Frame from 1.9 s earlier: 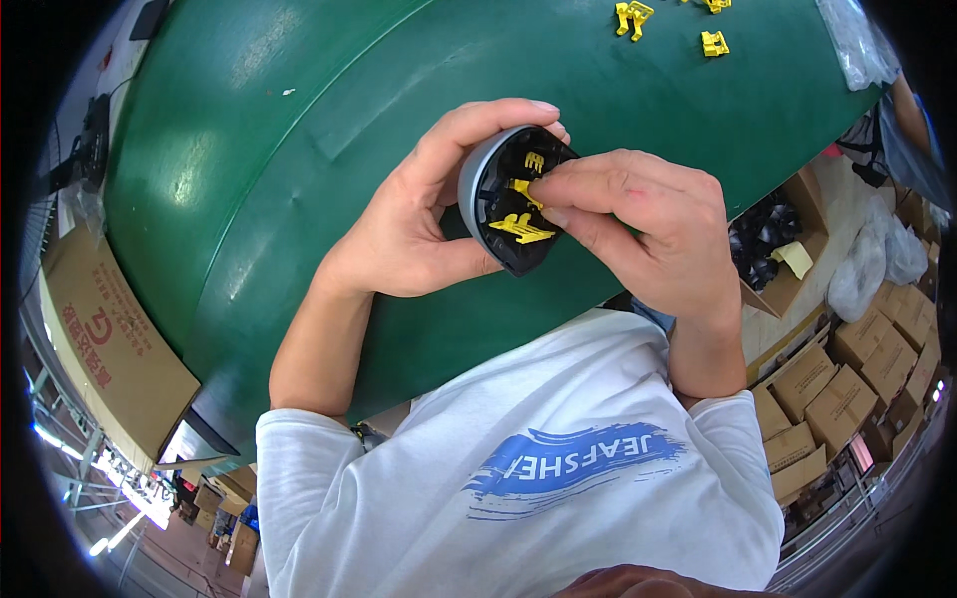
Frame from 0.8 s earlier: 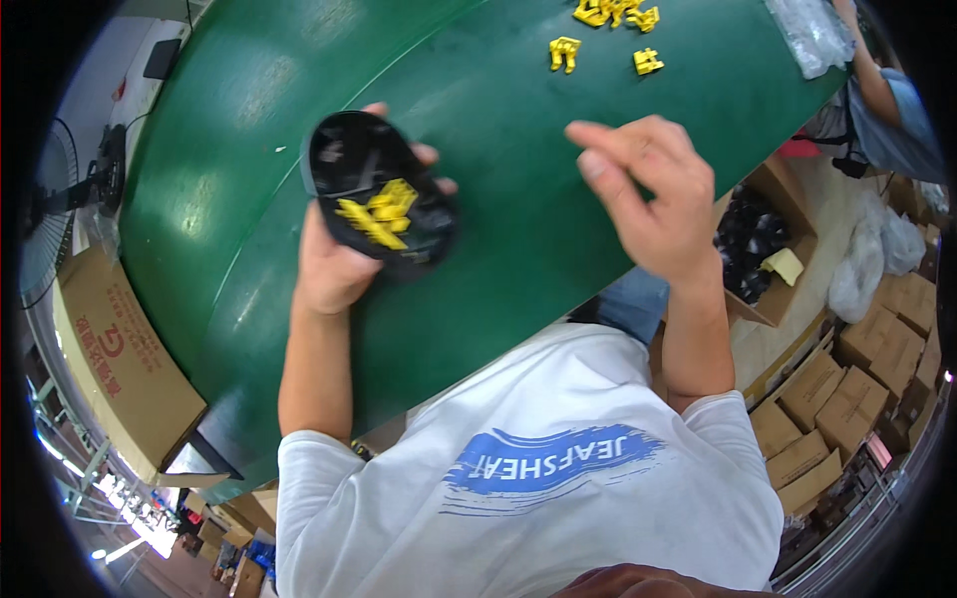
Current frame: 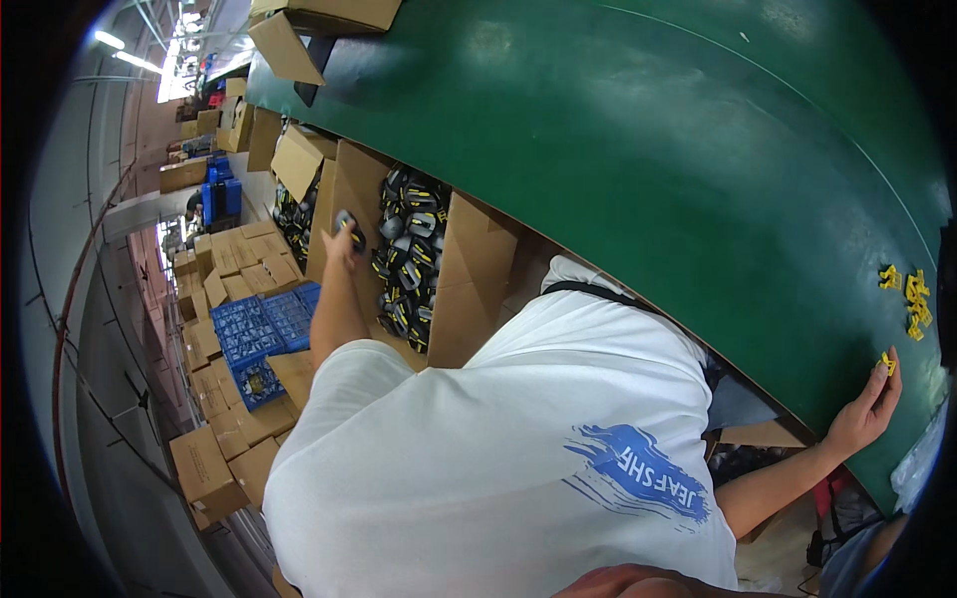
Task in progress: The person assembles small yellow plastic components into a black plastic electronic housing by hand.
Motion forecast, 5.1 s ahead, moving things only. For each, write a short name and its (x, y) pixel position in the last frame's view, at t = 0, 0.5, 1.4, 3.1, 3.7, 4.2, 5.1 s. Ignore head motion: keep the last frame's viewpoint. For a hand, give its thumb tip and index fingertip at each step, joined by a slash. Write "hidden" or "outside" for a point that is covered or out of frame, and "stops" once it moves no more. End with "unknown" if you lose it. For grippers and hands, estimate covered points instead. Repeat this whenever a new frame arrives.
small yellow plastic clip: (887, 362) (877, 370) hidden (892, 354) (905, 383) hidden hidden
left hand: (342, 216)/(314, 225) (307, 160)/(292, 162) (897, 349)/(910, 352) (875, 346)/(884, 335) (879, 365)/(889, 353) (882, 368)/(887, 361) unknown
right hand: (882, 367)/(890, 350) (884, 375)/(885, 366) (886, 358)/(885, 353) (888, 365)/(887, 363) (910, 377)/(908, 369) unknown

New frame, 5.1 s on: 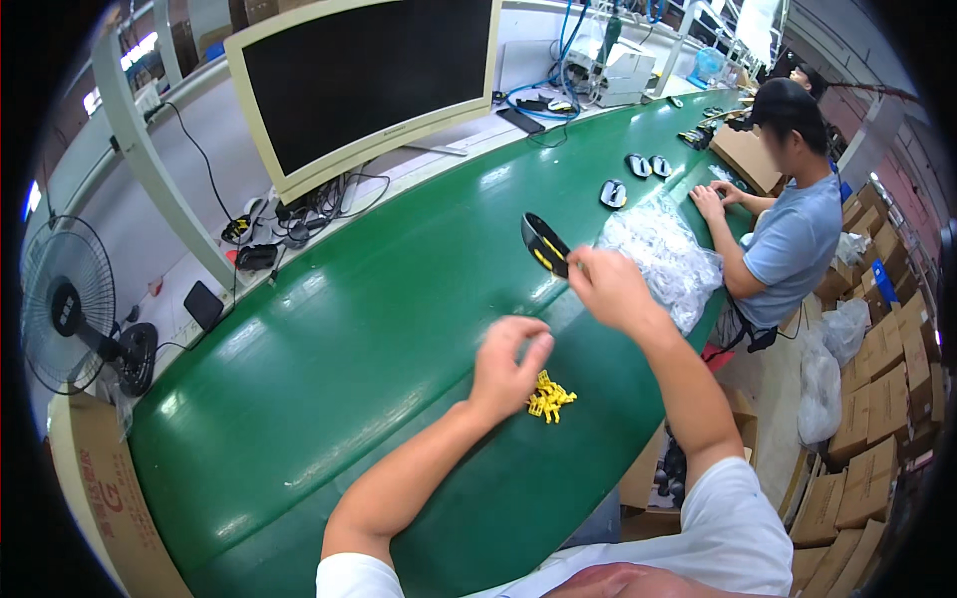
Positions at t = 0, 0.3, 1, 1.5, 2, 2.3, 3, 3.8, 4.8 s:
black and grey mouse housing: (547, 245) (537, 401) (479, 542) (487, 545) (475, 542) (474, 542) (436, 529) outside hidden
small yellow plastic clip: hidden hidden (501, 531) (490, 536) (487, 535) (487, 537) (450, 531) hidden hidden
left hand: (551, 348)/(544, 331) (539, 448)/(540, 379) (505, 572)/(486, 500) (509, 569)/(490, 502) (505, 566)/(482, 500) (503, 571)/(485, 503) (435, 570)/(443, 486) outside unknown
right hand: (569, 270)/(571, 264) (576, 433)/(574, 424) (516, 540)/(520, 536) (509, 546)/(503, 535) (506, 546)/(492, 531) (510, 549)/(494, 538) (527, 517)/(509, 507) (543, 401)/(526, 385) (562, 380)/(557, 355)

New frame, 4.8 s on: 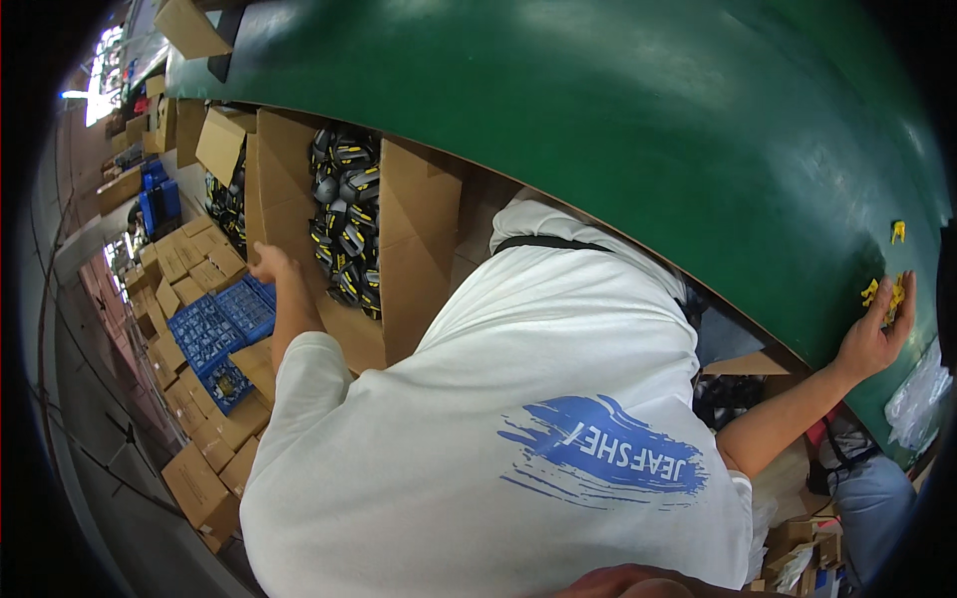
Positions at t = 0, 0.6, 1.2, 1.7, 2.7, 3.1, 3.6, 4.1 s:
black and grey mouse housing: hidden hidden hidden hidden (879, 229) (856, 260) (846, 274) (847, 281)
small yellow plastic clip: hidden hidden hidden (898, 328) (833, 277) (814, 250) (804, 253) (799, 259)
left hand: (248, 237)/(247, 254) (766, 15)/outside unknown
right hand: (887, 278)/(903, 268) (881, 278)/(902, 277) (881, 291)/(901, 298) (894, 320)/(913, 316) (820, 279)/(844, 278) (799, 273)/(823, 277) (787, 283)/(808, 275) (778, 303)/(810, 279)

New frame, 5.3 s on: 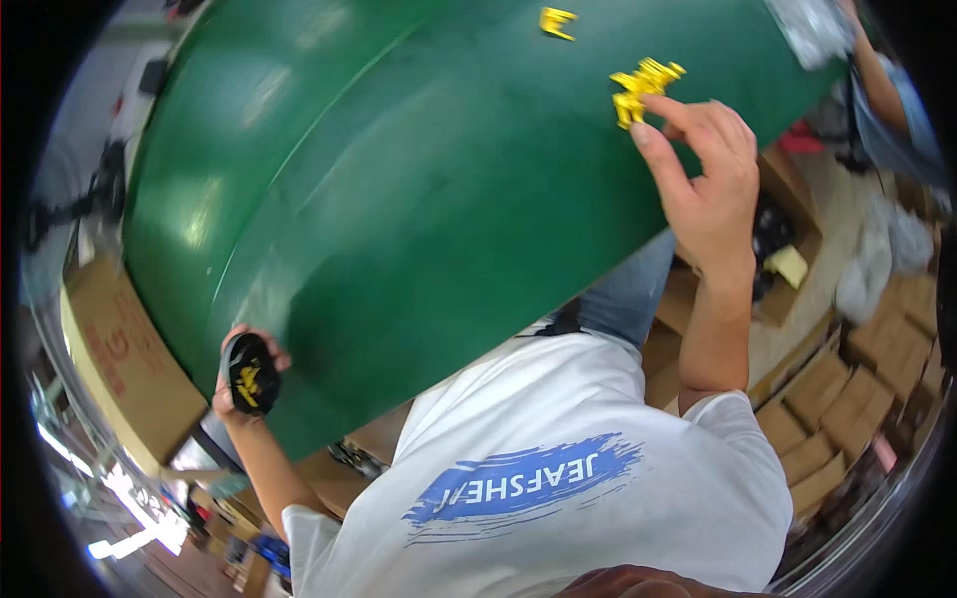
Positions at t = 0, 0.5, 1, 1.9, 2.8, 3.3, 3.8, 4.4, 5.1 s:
black and grey mouse housing: (251, 374) (334, 463) hidden hidden hidden hidden hidden hidden hidden
black and grey mouse housing: hidden hidden hidden hidden hidden hidden outside (304, 77) (302, 81)
small yellow plastic clip: (628, 109) (715, 110) (666, 125) (637, 124) (636, 142) (626, 150) (636, 125) (311, 25) (316, 69)
left hand: (225, 407)/(241, 322) (313, 475)/(315, 458) (234, 264)/(234, 231) outside unknown
right hand: (635, 137)/(648, 111) (659, 117)/(657, 84) (666, 139)/(669, 100) (633, 136)/(644, 105) (634, 171)/(629, 138) (631, 184)/(621, 141) (639, 152)/(636, 131) (342, 13)/(323, 1) (346, 79)/(327, 71)

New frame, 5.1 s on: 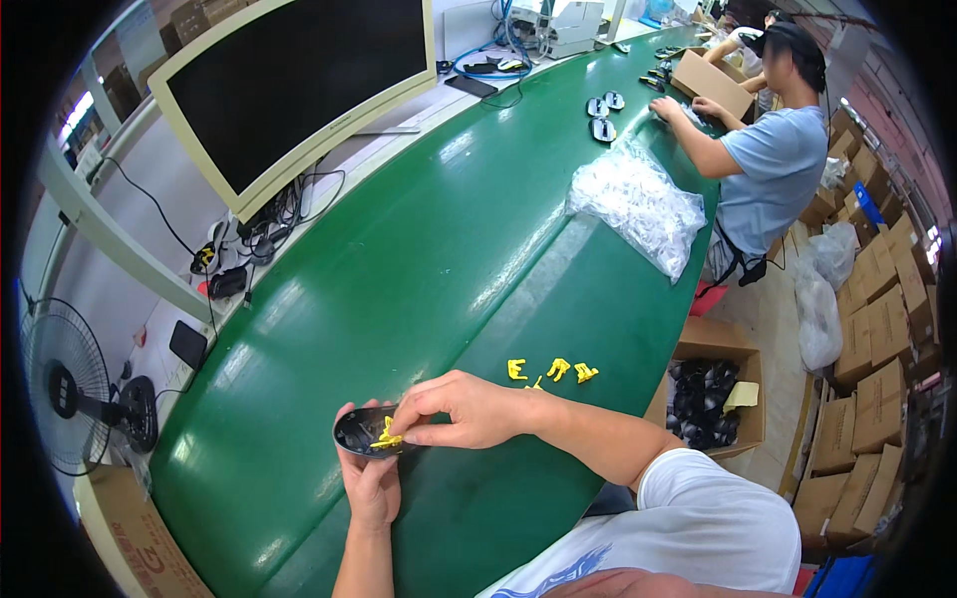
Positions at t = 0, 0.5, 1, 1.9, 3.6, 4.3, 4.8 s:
black and grey mouse housing: (369, 431) (367, 428) (375, 425) (392, 443) (404, 446) (407, 448) (390, 451)
small yellow plastic clip: (389, 431) (383, 421) (406, 407) (409, 425) (419, 428) (419, 431) (406, 431)
left hand: (393, 457)/(347, 402) (397, 446)/(338, 400) (405, 439)/(344, 396) (434, 459)/(376, 402) (439, 459)/(386, 407) (443, 464)/(393, 406) (436, 465)/(370, 406)
right hand: (412, 439)/(397, 432) (406, 434)/(394, 425) (424, 408)/(413, 398) (429, 429)/(420, 422) (432, 432)/(432, 422) (432, 437)/(429, 427) (431, 434)/(413, 424)

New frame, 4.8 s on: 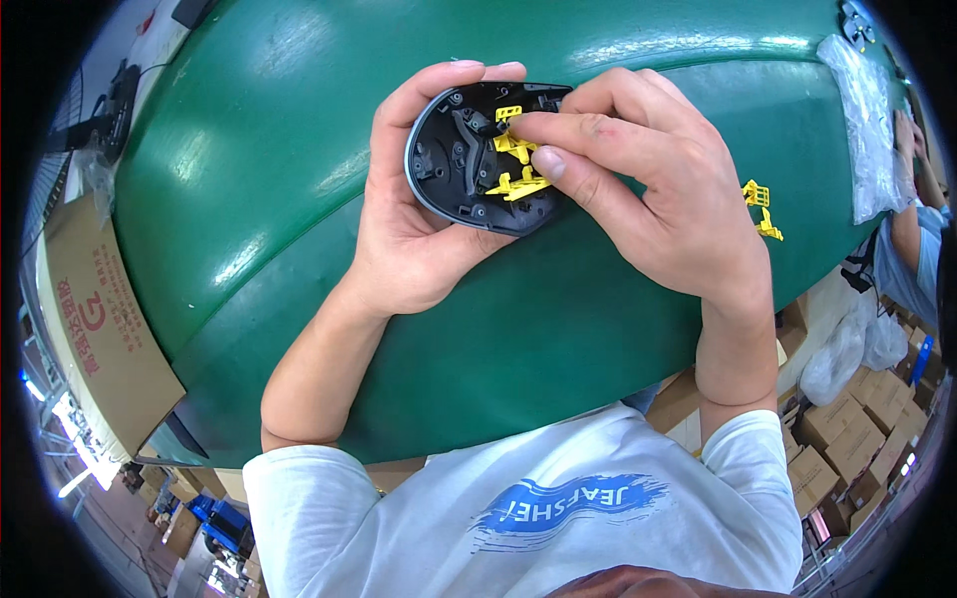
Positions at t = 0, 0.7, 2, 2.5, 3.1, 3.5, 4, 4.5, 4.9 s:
black and grey mouse housing: (481, 158) (486, 192) (471, 205) (481, 219) (489, 197) (503, 208) (478, 203) (494, 210) (486, 215)
small yellow plastic clip: (511, 135) (514, 162) (514, 177) (523, 179) (516, 177) (517, 185) (512, 172) (514, 179) (526, 181)
left hand: (536, 226)/(464, 55) (540, 265)/(459, 95) (375, 163)/(393, 70) (341, 155)/(467, 110) (451, 214)/(464, 95) (534, 287)/(474, 113) (538, 286)/(443, 103) (541, 283)/(472, 111) (542, 289)/(465, 112)
right hand: (556, 164)/(533, 129) (566, 199)/(540, 159) (557, 227)/(533, 173) (575, 239)/(548, 184) (572, 237)/(542, 172) (585, 241)/(549, 184) (566, 245)/(538, 182) (570, 239)/(543, 185) (562, 236)/(538, 183)

